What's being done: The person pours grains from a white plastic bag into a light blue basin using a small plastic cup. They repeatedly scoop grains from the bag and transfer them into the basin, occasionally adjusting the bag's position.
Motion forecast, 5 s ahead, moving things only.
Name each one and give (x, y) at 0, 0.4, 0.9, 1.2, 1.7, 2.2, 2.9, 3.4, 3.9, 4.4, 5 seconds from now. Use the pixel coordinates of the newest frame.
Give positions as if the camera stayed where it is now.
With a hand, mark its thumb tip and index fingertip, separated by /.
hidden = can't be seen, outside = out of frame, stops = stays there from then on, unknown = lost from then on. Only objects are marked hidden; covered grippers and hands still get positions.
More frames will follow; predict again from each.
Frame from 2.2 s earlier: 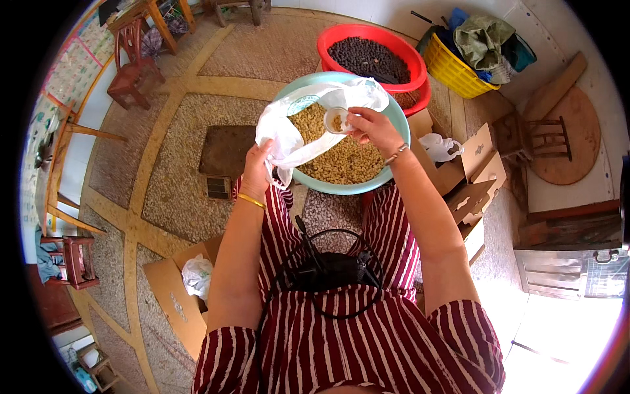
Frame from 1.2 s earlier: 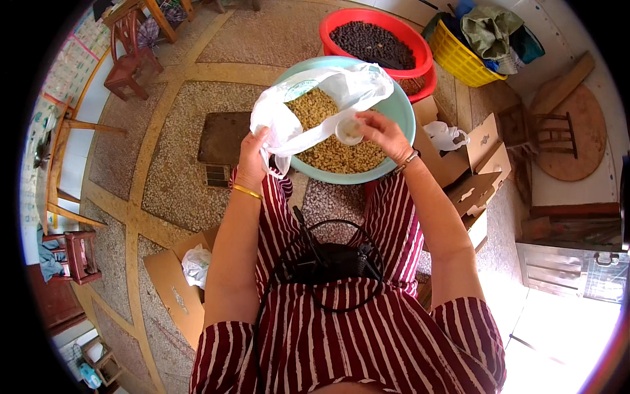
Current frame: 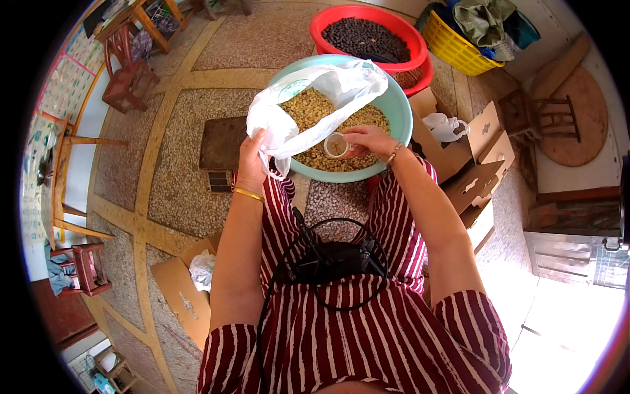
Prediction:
small clear plastic cup with red label: (338, 146) (331, 96) (321, 84) (339, 132) (335, 141) (340, 142) (327, 89) (341, 88) (339, 136) (331, 150) (330, 100)
right hand: (346, 135)/(342, 137) (338, 98)/(342, 83) (331, 102)/(328, 71) (346, 131)/(348, 114) (333, 146)/(335, 131) (349, 131)/(344, 135) (328, 102)/(332, 76) (343, 107)/(354, 76) (336, 142)/(341, 131) (334, 141)/(334, 140) (337, 97)/(340, 90)

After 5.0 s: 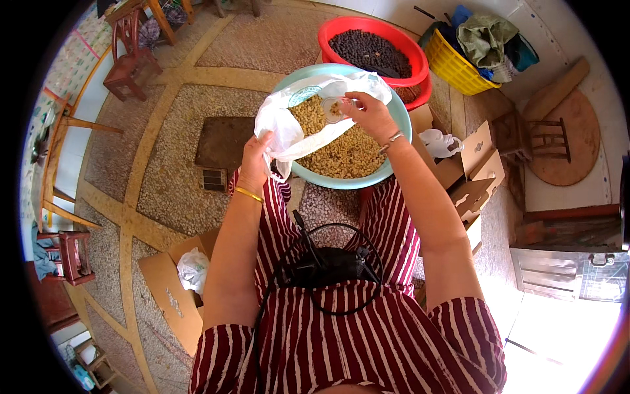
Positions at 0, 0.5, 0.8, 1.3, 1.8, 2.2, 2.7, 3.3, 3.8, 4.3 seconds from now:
small clear plastic cup with red label: (336, 108) (330, 90) (345, 126) (336, 145) (336, 147) (337, 154) (344, 139) (326, 102) (349, 130) (336, 147)
right hand: (342, 106)/(345, 99) (336, 110)/(342, 80) (354, 128)/(359, 112) (333, 149)/(339, 138) (332, 152)/(337, 141) (340, 145)/(340, 147) (358, 126)/(344, 133) (331, 118)/(332, 90) (357, 129)/(357, 116) (330, 152)/(333, 138)

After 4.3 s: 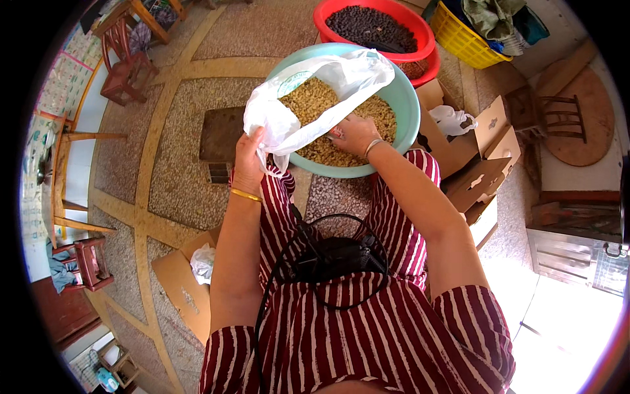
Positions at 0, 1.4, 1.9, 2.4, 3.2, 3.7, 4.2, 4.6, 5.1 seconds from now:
white plastic bag: (310, 101) (305, 103) (307, 102) (312, 101) (313, 98) (305, 95) (308, 89) (311, 76) (259, 60)
small clear plastic cup with red label: (336, 133) (333, 84) (348, 89) (339, 137) stops
left hand: (258, 129)/(267, 119) (262, 129)/(269, 122) (264, 131)/(271, 125) (265, 130)/(273, 121) (273, 130)/(279, 123) (324, 103)/(322, 95) (300, 68)/(299, 66) (295, 43)/(296, 43) (217, 29)/(230, 26)
right hand: (334, 137)/(335, 122) (333, 94)/(337, 71) (359, 96)/(367, 79) (344, 127)/(343, 127) (362, 80)/(360, 78) (321, 126)/(316, 120) (392, 150)/(385, 138) (410, 172)/(408, 167) (409, 170)/(406, 164)

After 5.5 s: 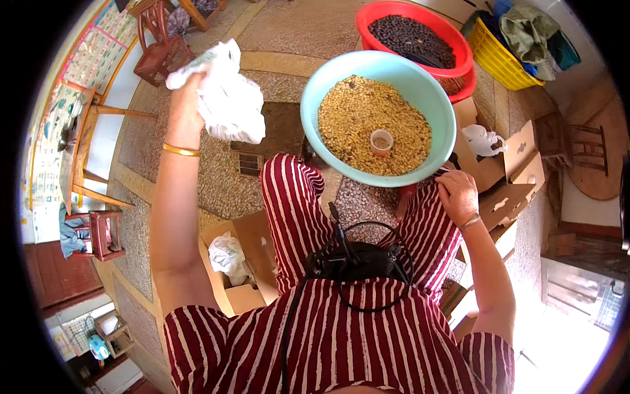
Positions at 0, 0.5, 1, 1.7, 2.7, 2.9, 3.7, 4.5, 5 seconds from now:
white plastic bag: (224, 94) (248, 124) (263, 124) (262, 132) (260, 134) (260, 134) (262, 133) (265, 134) (251, 132)
left hand: (205, 71)/(213, 69) (235, 118)/(235, 120) (253, 124)/(254, 122) (248, 133)/(253, 138) (291, 189)/(298, 188) (285, 199)/(292, 199) (253, 136)/(229, 147) (254, 137)/(239, 135) (231, 128)/(236, 127)

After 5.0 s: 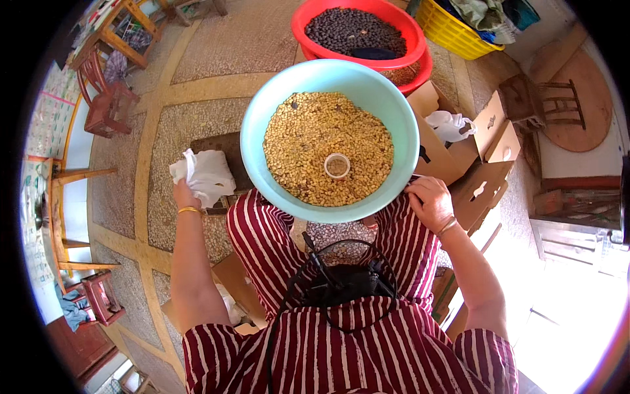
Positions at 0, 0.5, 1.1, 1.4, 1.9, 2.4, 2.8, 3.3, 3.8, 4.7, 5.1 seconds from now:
white plastic bag: (205, 177) (164, 164) (260, 101) (303, 103) (313, 120) (304, 120) (306, 117) (306, 107) (300, 108) (308, 108) (315, 107)
left hand: (185, 176)/(190, 173) (125, 148)/(135, 137) (224, 57)/(234, 53) (281, 73)/(287, 70) (275, 96)/(288, 92) (248, 117)/(257, 108) (255, 108)/(260, 97) (250, 109)/(259, 95) (235, 105)/(244, 94) (251, 110)/(260, 94) (233, 107)/(258, 91)
right hand: (414, 193)/(413, 190) (418, 195)/(416, 191) (424, 199)/(423, 196) (422, 201)/(421, 198) (412, 202)/(412, 197) (371, 181)/(372, 175) (344, 155)/(349, 149) (356, 123)/(354, 120) (366, 107)/(361, 117) (349, 106)/(356, 85) (399, 85)/(395, 69)

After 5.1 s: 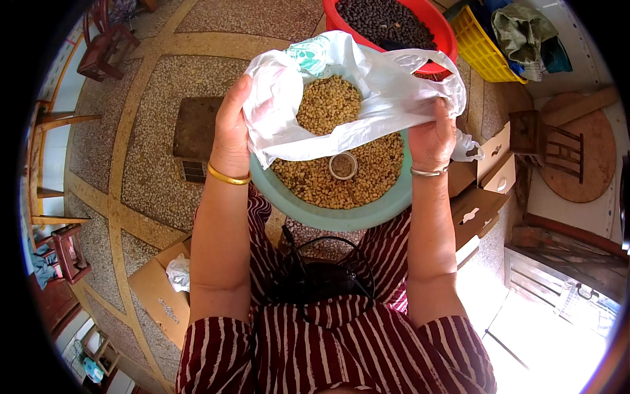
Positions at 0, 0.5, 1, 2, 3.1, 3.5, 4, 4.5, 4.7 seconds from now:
small clear plastic cup with red label: (343, 165) (343, 165) (329, 183) (347, 176) (394, 125) (334, 181) (342, 173) stops
left hand: (242, 78)/(277, 64) (260, 72)/(278, 55) (270, 80)/(285, 60) (264, 76)/(283, 61) (272, 86)/(289, 64) (272, 88)/(289, 66) (247, 71)/(277, 63) (257, 72)/(285, 65) (316, 106)/(310, 65)
right hand: (437, 101)/(436, 81) (381, 135)/(385, 125) (330, 185)/(325, 165) (359, 163)/(351, 151) (394, 135)/(418, 93) (342, 172)/(340, 157) (403, 113)/(394, 110) (430, 80)/(416, 60) (382, 99)/(373, 72)

